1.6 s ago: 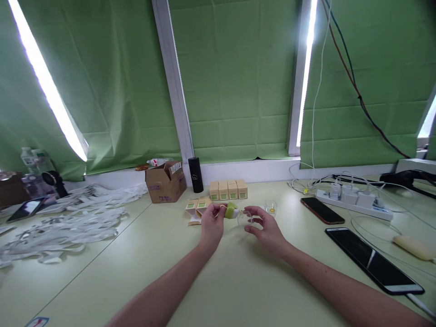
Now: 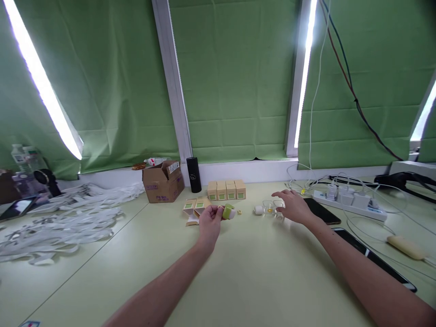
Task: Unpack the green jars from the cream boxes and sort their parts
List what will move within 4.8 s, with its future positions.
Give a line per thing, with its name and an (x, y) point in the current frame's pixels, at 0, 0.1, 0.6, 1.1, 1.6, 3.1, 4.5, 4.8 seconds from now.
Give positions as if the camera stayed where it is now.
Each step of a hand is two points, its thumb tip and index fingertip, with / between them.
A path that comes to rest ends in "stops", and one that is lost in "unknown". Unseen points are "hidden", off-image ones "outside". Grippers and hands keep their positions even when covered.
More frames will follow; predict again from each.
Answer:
green square jar collar: (227, 213) (227, 213) (227, 213) (227, 213) (227, 213) (242, 215) (236, 219) (236, 218)
white inner jar cup: (232, 214) (232, 214) (233, 214) (233, 214) (233, 214) (247, 214) (241, 219) (241, 220)
left hand: (225, 206)/(222, 211) (225, 206)/(222, 211) (225, 206)/(222, 211) (225, 206)/(222, 211) (226, 206)/(223, 212) (231, 210)/(228, 217) (238, 222)/(242, 217) (238, 221)/(241, 218)
right hand: (279, 208)/(274, 196) (277, 210)/(271, 199) (277, 213)/(271, 205) (274, 212)/(269, 204) (272, 209)/(269, 198) (246, 214)/(244, 214) (246, 224)/(238, 218) (246, 224)/(238, 218)

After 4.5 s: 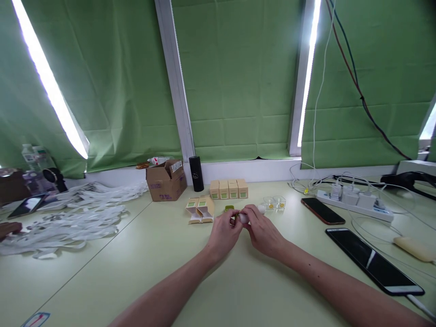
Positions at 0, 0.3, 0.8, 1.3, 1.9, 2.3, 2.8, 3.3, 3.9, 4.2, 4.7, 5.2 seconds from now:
left hand: (240, 220)/(244, 216) (240, 219)/(243, 217) (242, 227)/(243, 211) (238, 223)/(233, 217) (240, 220)/(241, 209) (241, 221)/(243, 213) (241, 221)/(243, 214) (242, 220)/(243, 216) (244, 218)/(242, 217) (246, 225)/(244, 212) stops
right hand: (249, 222)/(240, 216) (248, 223)/(240, 217) (251, 223)/(240, 214) (238, 221)/(242, 215) (248, 221)/(241, 214) (246, 222)/(240, 213) (248, 222)/(240, 216) (252, 223)/(239, 214) (251, 224)/(241, 217) (249, 220)/(242, 212) (250, 219)/(242, 213) (246, 224)/(243, 217)

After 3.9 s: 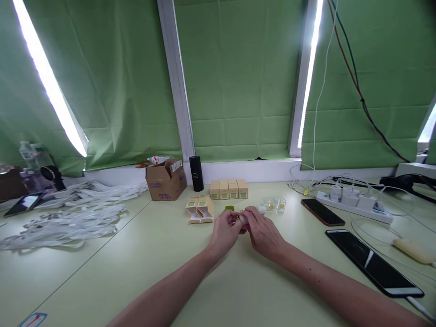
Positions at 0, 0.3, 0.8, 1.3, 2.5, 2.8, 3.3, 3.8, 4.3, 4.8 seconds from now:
green square jar collar: (239, 217) (240, 218) (240, 218) (242, 219) (252, 217) (250, 218) (246, 216) stops
left hand: (245, 219)/(242, 218) (246, 226)/(245, 212) (244, 226)/(243, 213) (243, 225)/(245, 215) (237, 211)/(238, 214) (234, 218)/(238, 208) (239, 218)/(243, 210) (246, 224)/(248, 211) (243, 223)/(249, 212) (241, 220)/(244, 212)
right hand: (252, 225)/(241, 217) (249, 221)/(243, 213) (250, 219)/(242, 214) (247, 225)/(244, 217) (247, 224)/(245, 214) (246, 224)/(244, 214) (249, 216)/(245, 207) (248, 217)/(240, 213) (248, 219)/(239, 218) (246, 223)/(239, 210)

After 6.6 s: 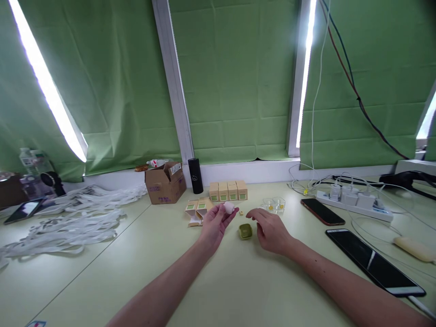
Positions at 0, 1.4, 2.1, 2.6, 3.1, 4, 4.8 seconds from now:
white inner jar cup: (229, 208) (248, 208) stops
left hand: (225, 204)/(228, 206) (231, 212)/(231, 214) (230, 213)/(230, 214) (230, 213)/(230, 214) (228, 214)/(230, 214) (228, 215)/(231, 215) (232, 223)/(234, 220)
right hand: (260, 229)/(247, 220) (252, 211)/(248, 209) (264, 217)/(258, 207) (262, 212)/(256, 204) (259, 210)/(254, 203) (254, 211)/(249, 203) (244, 211)/(243, 212)

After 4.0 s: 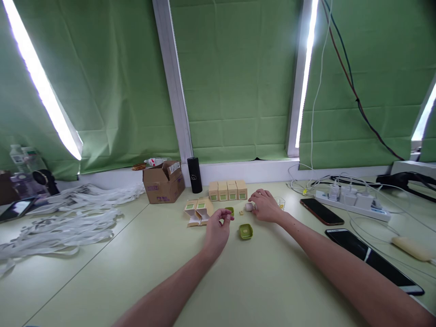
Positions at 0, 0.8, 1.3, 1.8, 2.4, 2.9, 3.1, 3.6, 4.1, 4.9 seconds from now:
green square jar collar: (246, 232) (246, 232) (245, 232) (241, 213) (245, 215) (248, 216) (248, 217) (245, 219) (245, 220) (247, 212)
left hand: (229, 215)/(231, 215) (232, 223)/(235, 220) (242, 241)/(246, 223) (239, 217)/(238, 209) (239, 212)/(239, 212) (238, 222)/(241, 214) (239, 221)/(242, 216) (237, 219)/(240, 219) (236, 220)/(239, 222) (237, 219)/(237, 209)
right hand: (254, 211)/(250, 203) (244, 210)/(243, 212) (252, 207)/(248, 208) (254, 220)/(248, 208) (248, 223)/(247, 210) (248, 225)/(245, 212) (248, 225)/(244, 212) (246, 226)/(242, 212) (245, 227)/(240, 214) (248, 215)/(242, 205)

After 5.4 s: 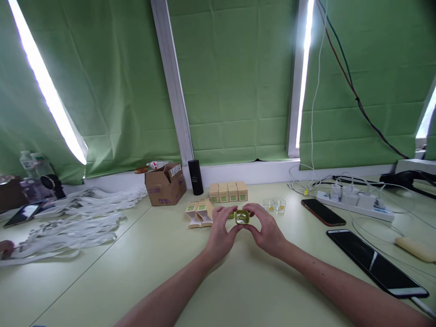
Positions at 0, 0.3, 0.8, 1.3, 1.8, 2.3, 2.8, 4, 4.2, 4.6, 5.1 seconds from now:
green square jar collar: (242, 217) (242, 218) (243, 222) (243, 222) (243, 220) (243, 219) (229, 210) (222, 205) stops
left hand: (239, 225)/(238, 209) (240, 225)/(240, 212) (242, 228)/(245, 215) (242, 227)/(244, 216) (241, 225)/(243, 214) (240, 224)/(241, 213) (227, 217)/(226, 205) (221, 205)/(219, 212) stops
right hand: (247, 223)/(242, 212) (248, 223)/(241, 216) (250, 222)/(241, 225) (250, 218)/(247, 226) (250, 219)/(248, 227) (250, 220)/(247, 227) (253, 215)/(249, 219) (245, 209)/(243, 211) (246, 212)/(243, 213) (246, 211)/(242, 212) (246, 241)/(244, 243)

